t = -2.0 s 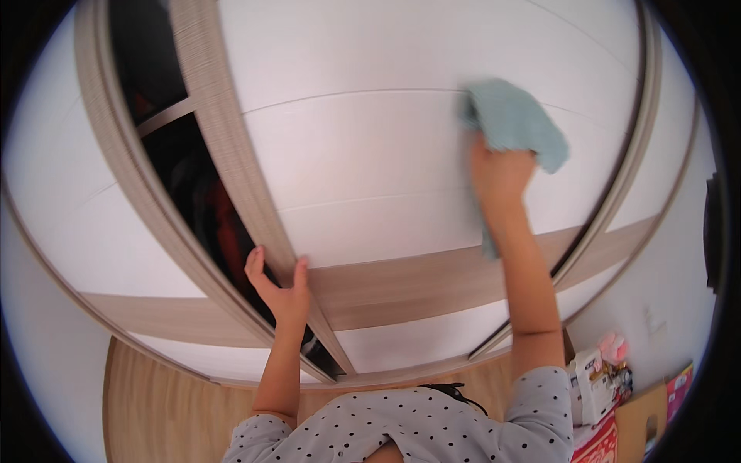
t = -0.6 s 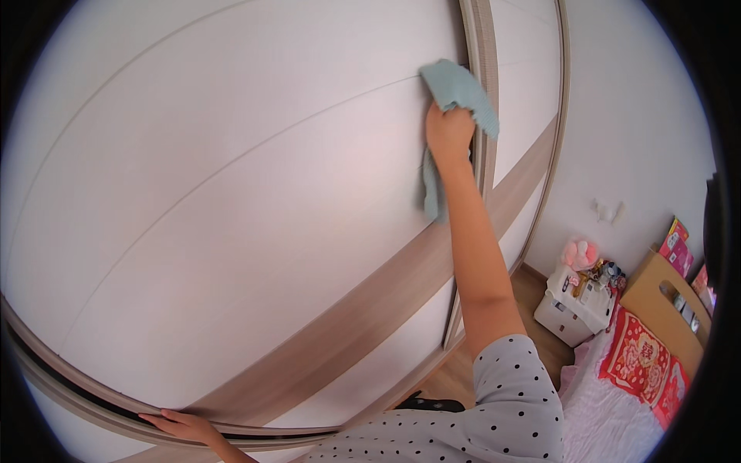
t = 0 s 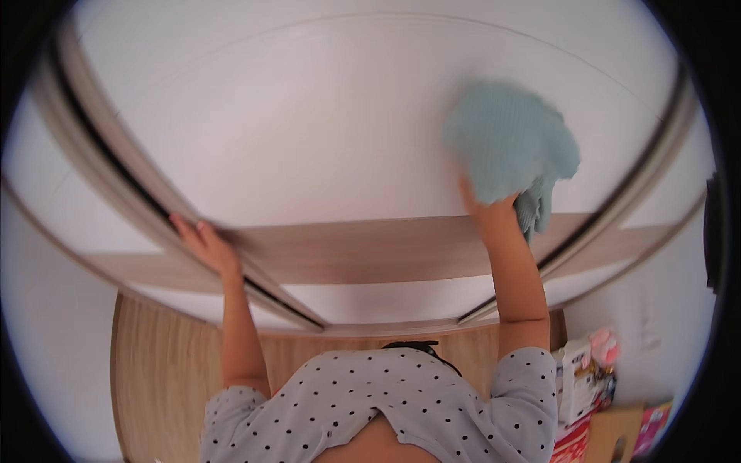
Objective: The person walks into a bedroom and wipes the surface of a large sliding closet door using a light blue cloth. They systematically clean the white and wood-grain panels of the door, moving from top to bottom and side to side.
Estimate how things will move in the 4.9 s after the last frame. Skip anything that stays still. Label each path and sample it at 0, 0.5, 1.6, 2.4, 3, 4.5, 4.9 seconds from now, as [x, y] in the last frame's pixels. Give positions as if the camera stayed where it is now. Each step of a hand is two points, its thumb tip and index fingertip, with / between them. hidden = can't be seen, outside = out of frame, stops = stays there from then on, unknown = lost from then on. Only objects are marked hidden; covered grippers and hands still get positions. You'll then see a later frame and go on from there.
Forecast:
light blue cloth: [512, 141] [242, 189] [454, 134] [534, 173] [265, 164] [496, 156] [528, 166]
left hand: [199, 223]/[175, 214] [233, 226]/[201, 207] [238, 218]/[212, 202] [237, 220]/[216, 205] [231, 220]/[209, 205] [354, 242]/[367, 236] [340, 239]/[349, 232]
right hand: [455, 147]/[459, 125] [254, 226]/[248, 221] [416, 152]/[447, 121] [571, 117]/[579, 117] [261, 204]/[259, 194] [477, 178]/[483, 169] [510, 177]/[513, 169]

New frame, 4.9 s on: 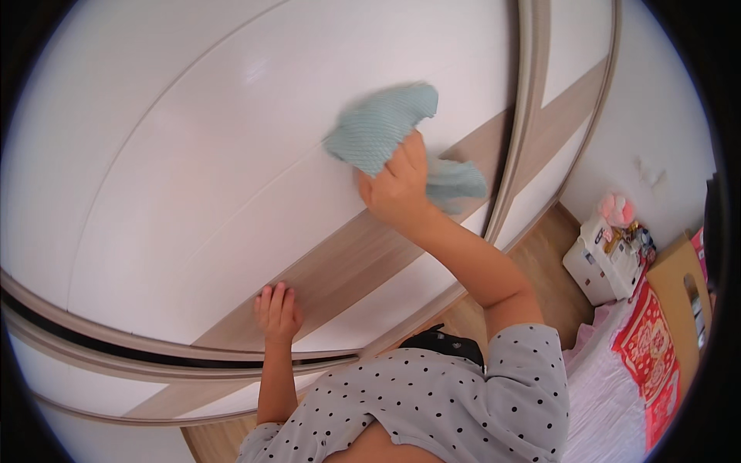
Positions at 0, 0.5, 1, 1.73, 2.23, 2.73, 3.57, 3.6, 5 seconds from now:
light blue cloth: [388, 130] [486, 73] [496, 66] [371, 276] [376, 290] [332, 309] [419, 300] [418, 299] [432, 296]
white sliding closet door with wood-grain band: [261, 145] [261, 145] [272, 154] [222, 207] stops
left hand: [288, 297]/[289, 287] [258, 314]/[260, 308] [244, 326]/[242, 323] [282, 297]/[289, 272] [322, 270]/[338, 258] [281, 258]/[302, 251] [379, 296]/[424, 299] [376, 294]/[422, 292] [419, 309]/[423, 293]
right hand: [378, 153]/[371, 146] [471, 88]/[468, 74] [487, 86]/[489, 60] [382, 225]/[349, 209] [405, 256]/[377, 246] [386, 335]/[369, 317] [416, 266]/[398, 271] [414, 267]/[396, 272] [427, 308]/[425, 275]

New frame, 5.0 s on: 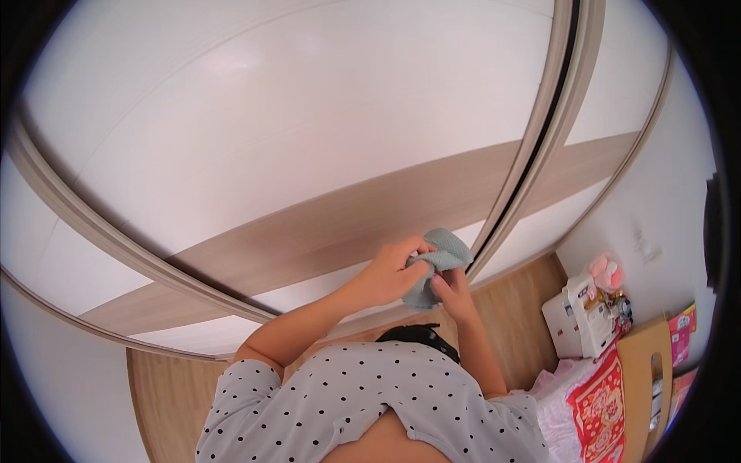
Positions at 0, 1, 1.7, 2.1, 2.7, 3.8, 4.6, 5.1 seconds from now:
light blue cloth: [438, 264] [329, 28] [366, 131] outside [553, 24] [494, 27] outside [270, 218]
left hand: [428, 266]/[433, 255] [276, 240]/[281, 237] [269, 241]/[272, 239] [268, 243]/[270, 241] [269, 242]/[271, 240] [272, 241]/[273, 239] [277, 246]/[281, 243] [280, 240]/[282, 236]
right hand: [427, 278]/[432, 248] [342, 67]/[339, 41] [326, 127]/[314, 119] [535, 0]/outside [547, 27]/[554, 23] outside outside [292, 209]/[270, 197]

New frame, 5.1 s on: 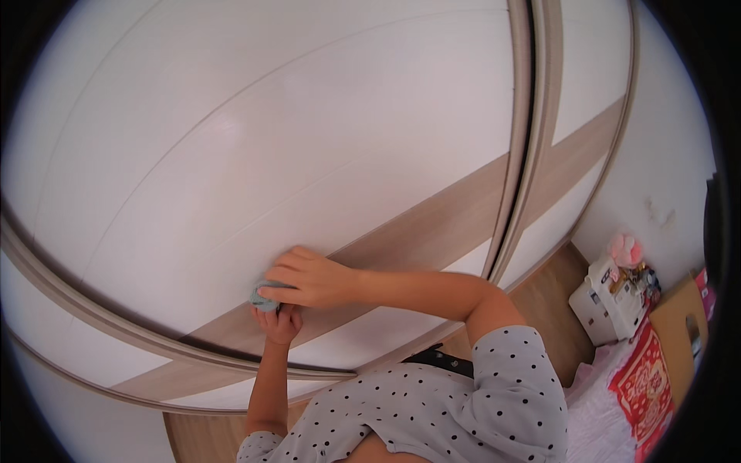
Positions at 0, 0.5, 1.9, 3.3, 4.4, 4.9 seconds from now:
light blue cloth: [267, 296] [500, 128] [481, 110] [251, 245] [184, 272] [291, 227]
white sliding closet door with wood-grain band: [289, 156] [289, 156] [289, 156] [227, 202] [250, 175] [242, 186]
left hand: [288, 305]/[289, 301] [280, 307]/[284, 305] [284, 307]/[288, 303] [309, 308]/[310, 294] [331, 297]/[332, 279] [324, 301]/[326, 285]
right hand: [286, 284]/[263, 278] [509, 120]/[509, 97] [480, 112]/[481, 106] [246, 241]/[237, 239] [197, 279]/[179, 282] [286, 221]/[270, 218]

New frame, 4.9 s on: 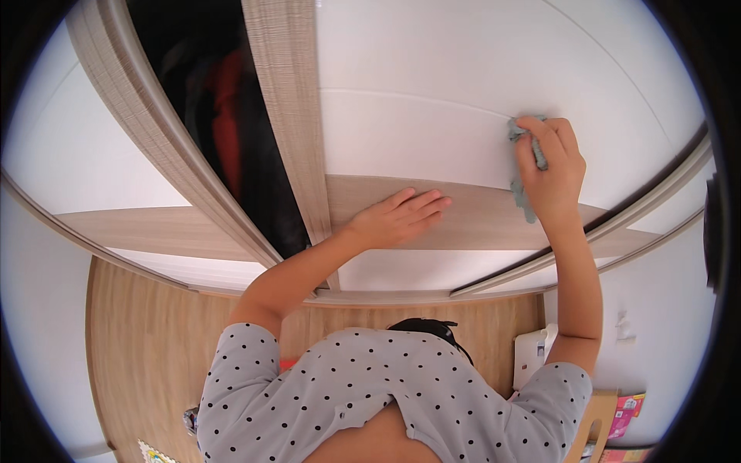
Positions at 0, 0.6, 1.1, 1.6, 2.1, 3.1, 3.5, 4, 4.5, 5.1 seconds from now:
light blue cloth: [527, 150] [476, 255] [435, 260] [415, 253] [512, 78] [368, 264] hidden [413, 238] [556, 61] [655, 97]
left hand: [420, 220]/[435, 206] [448, 236]/[450, 215] [434, 236]/[429, 229] [402, 229]/[398, 222] [275, 151]/[285, 145] [365, 263]/[367, 240] [255, 125]/[242, 102] [286, 115]/[252, 94] [276, 113]/[230, 102] [265, 114]/[226, 104]
right hand: [517, 139]/[515, 127] [490, 206]/[468, 203] [448, 237]/[443, 225] [418, 245]/[420, 213] outside [393, 265]/[381, 250] unknown

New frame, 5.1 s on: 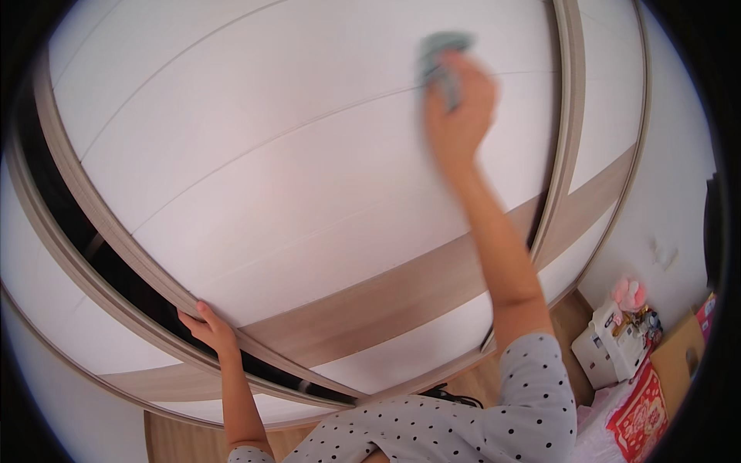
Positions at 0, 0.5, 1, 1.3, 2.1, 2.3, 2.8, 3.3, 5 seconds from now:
light blue cloth: [441, 64] [372, 34] [318, 331] [341, 299] [335, 333] [326, 326] [331, 341] [339, 346] [193, 311]
left hand: [199, 301]/[182, 296] [205, 300]/[184, 298] [208, 299]/[188, 293] [261, 337]/[251, 327] [294, 325]/[302, 325] [286, 327]/[287, 324] [315, 352]/[303, 337] [317, 350]/[317, 337] [187, 309]/[201, 297]
right hand: [441, 95]/[443, 68] [379, 65]/[366, 32] [328, 330]/[317, 326] [353, 272]/[325, 279] [335, 326]/[323, 307] [340, 317]/[329, 302] [336, 361]/[328, 338] [334, 361]/[330, 336] [199, 294]/[189, 291]

